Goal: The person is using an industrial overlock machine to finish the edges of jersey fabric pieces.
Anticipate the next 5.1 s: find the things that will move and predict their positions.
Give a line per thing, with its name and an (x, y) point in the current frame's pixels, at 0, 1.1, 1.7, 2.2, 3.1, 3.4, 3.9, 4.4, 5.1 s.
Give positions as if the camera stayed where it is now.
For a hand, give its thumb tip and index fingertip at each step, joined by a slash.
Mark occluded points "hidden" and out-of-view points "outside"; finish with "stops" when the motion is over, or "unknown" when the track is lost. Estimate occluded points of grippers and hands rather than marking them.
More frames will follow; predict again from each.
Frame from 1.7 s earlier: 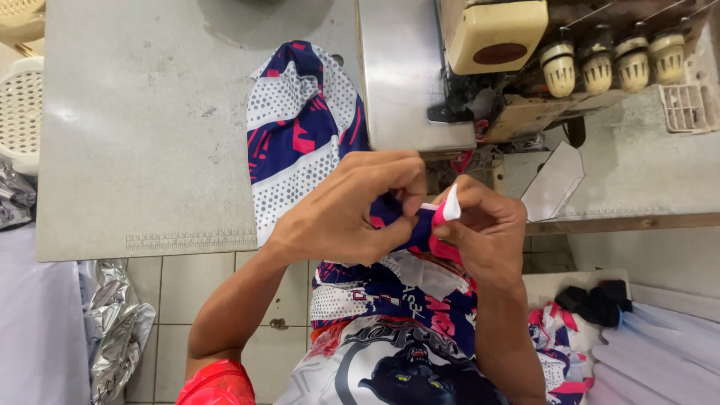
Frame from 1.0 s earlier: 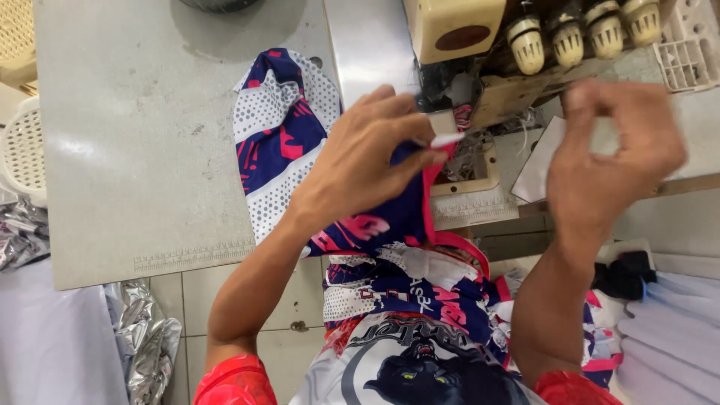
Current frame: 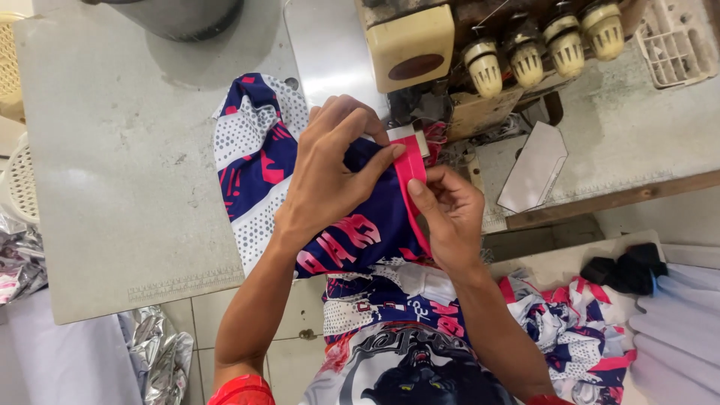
navy, white and pink jersey: (321, 186) (320, 185) (313, 205) (313, 207) (316, 184) (318, 180) (323, 175) (331, 170) (321, 166)
left hand: (405, 144)/(382, 142) (394, 151)/(382, 143) (387, 186)/(390, 159) (383, 183)/(390, 160) (390, 167)/(387, 135) (384, 148)/(382, 116) (378, 136)/(379, 91) (361, 113)/(372, 58) (348, 159)/(320, 123)
right hand: (412, 182)/(407, 184) (404, 181)/(403, 177) (417, 289)/(426, 281) (410, 213)/(416, 190) (409, 212)/(415, 229) (408, 201)/(407, 203) (410, 190)/(410, 182) (410, 183)/(413, 173) (408, 186)/(408, 184)

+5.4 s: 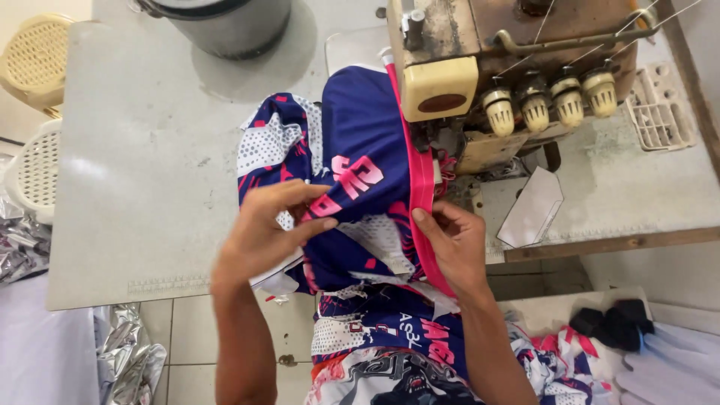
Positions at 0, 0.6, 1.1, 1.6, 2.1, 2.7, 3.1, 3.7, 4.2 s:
navy, white and pink jersey: (338, 186) (346, 171) (350, 160) (350, 160) (348, 166) (347, 171) (346, 159) (345, 151) (347, 142)
left hand: (336, 223)/(333, 185) (411, 178)/(403, 152) (399, 155)/(405, 126) (389, 115)/(395, 88) (359, 84)/(363, 80) (412, 177)/(402, 130) (408, 151)/(402, 104) (401, 120)/(400, 74) (398, 87)/(395, 44)
right hand: (417, 208)/(413, 218) (436, 247)/(432, 244) (432, 236)/(429, 231) (429, 221)/(426, 215) (426, 219)/(425, 211) (437, 256)/(432, 251) (432, 243)/(428, 234) (429, 223)/(427, 212) (428, 220)/(424, 217)

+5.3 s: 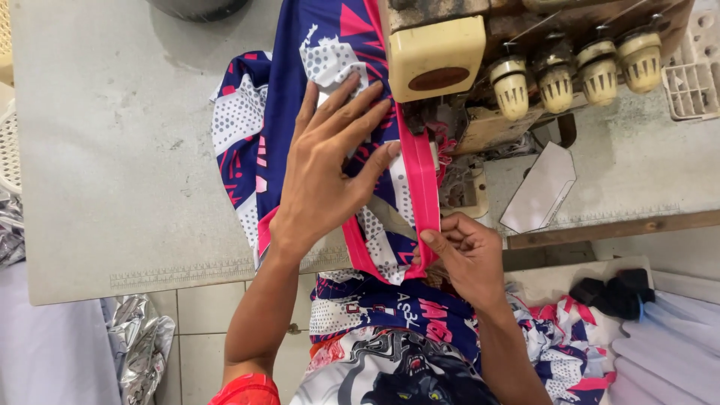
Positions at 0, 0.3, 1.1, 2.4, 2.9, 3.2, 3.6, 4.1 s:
navy, white and pink jersey: (321, 141) (322, 134) (313, 122) (264, 183) (273, 183) (297, 169) (304, 168) (302, 165)
left hand: (400, 144)/(392, 97) (391, 114)/(388, 67) (374, 37)/outside (371, 304)/(351, 253) (351, 325)/(331, 326) (421, 331)/(400, 325) (447, 331)/(413, 324) (434, 311)/(416, 295)
right hand: (425, 235)/(426, 237) (423, 234)/(426, 233) (422, 204)/(422, 199) (426, 231)/(424, 211) (395, 252)/(387, 245) (410, 247)/(409, 251) (433, 241)/(433, 237) (422, 216)/(422, 209)

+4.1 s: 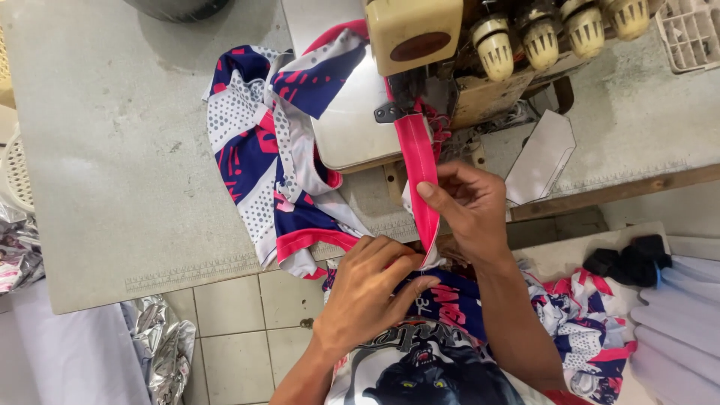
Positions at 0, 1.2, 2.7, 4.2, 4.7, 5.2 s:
navy, white and pink jersey: (295, 146) (293, 149) (297, 162) (309, 148) (310, 142) (306, 139)
left hand: (438, 279)/(419, 265) (425, 272)/(416, 271) (410, 304)/(413, 308) (372, 185)/(361, 174) (388, 213)/(386, 208) (397, 224)/(397, 216)
right hand: (418, 186)/(419, 180) (413, 165)/(414, 163) (445, 229)/(448, 247) (426, 213)/(428, 214) (424, 170)/(425, 170) (415, 138)/(422, 158)

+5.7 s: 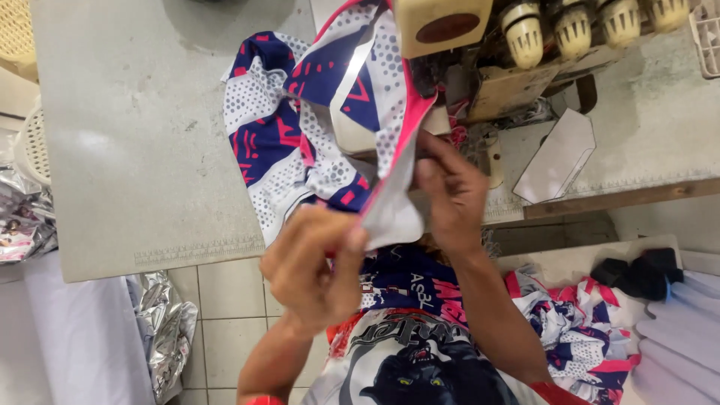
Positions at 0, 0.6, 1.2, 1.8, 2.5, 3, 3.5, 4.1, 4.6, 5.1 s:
navy, white and pink jersey: (321, 135) (335, 142) (338, 133) (338, 133) (334, 136) (341, 154) (346, 139) (345, 124) (333, 114) (332, 116)
left hand: (359, 228)/(360, 230) (413, 254)/(423, 261) (436, 195)/(415, 134) (410, 125)/(406, 75) (379, 187)/(343, 166) (363, 161)/(348, 138) (393, 139)/(404, 102) (379, 63)/(396, 23) (394, 112)/(391, 82) (401, 120)/(403, 73)
right hand: (418, 164)/(412, 133) (445, 192)/(434, 185) (434, 196)/(434, 186) (434, 180)/(439, 168) (405, 206)/(406, 208) (438, 238)/(438, 235) (438, 220)/(435, 215) (432, 192)/(431, 188) (431, 194)/(430, 186) (432, 203)/(432, 193)

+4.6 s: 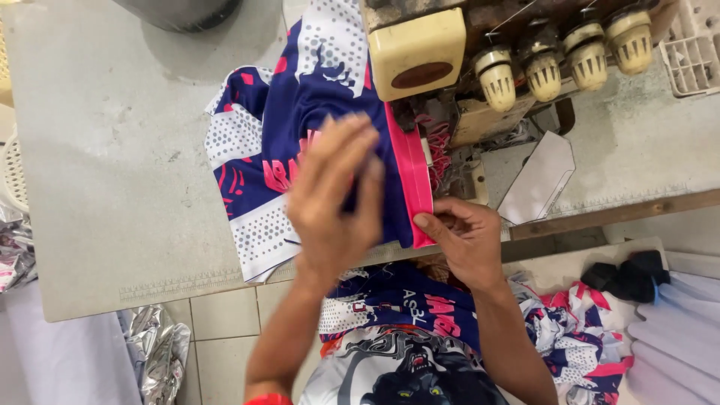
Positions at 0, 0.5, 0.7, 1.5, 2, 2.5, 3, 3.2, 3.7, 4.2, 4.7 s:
navy, white and pink jersey: (315, 146) (313, 153) (314, 151) (311, 136) (302, 124) (300, 131) (295, 152) (286, 170) (273, 196) (285, 198) (299, 204)
left hand: (374, 150)/(369, 124) (381, 157)/(381, 111) (379, 145)/(379, 98) (363, 78)/(365, 32) (356, 55)/(361, 10) (332, 42)/(337, 8) (273, 91)/(275, 99) (259, 145)/(261, 147) (308, 282)/(308, 276) (376, 292)/(376, 284) (385, 304)/(389, 288)
right hand: (417, 221)/(416, 213) (418, 231)/(418, 221) (416, 225)/(415, 216) (411, 175)/(410, 186) (411, 153)/(424, 195) (416, 147)/(420, 191) (422, 193)/(415, 228) (415, 192)/(412, 230) (364, 212)/(356, 202) (356, 203)/(368, 237) (432, 198)/(425, 204)

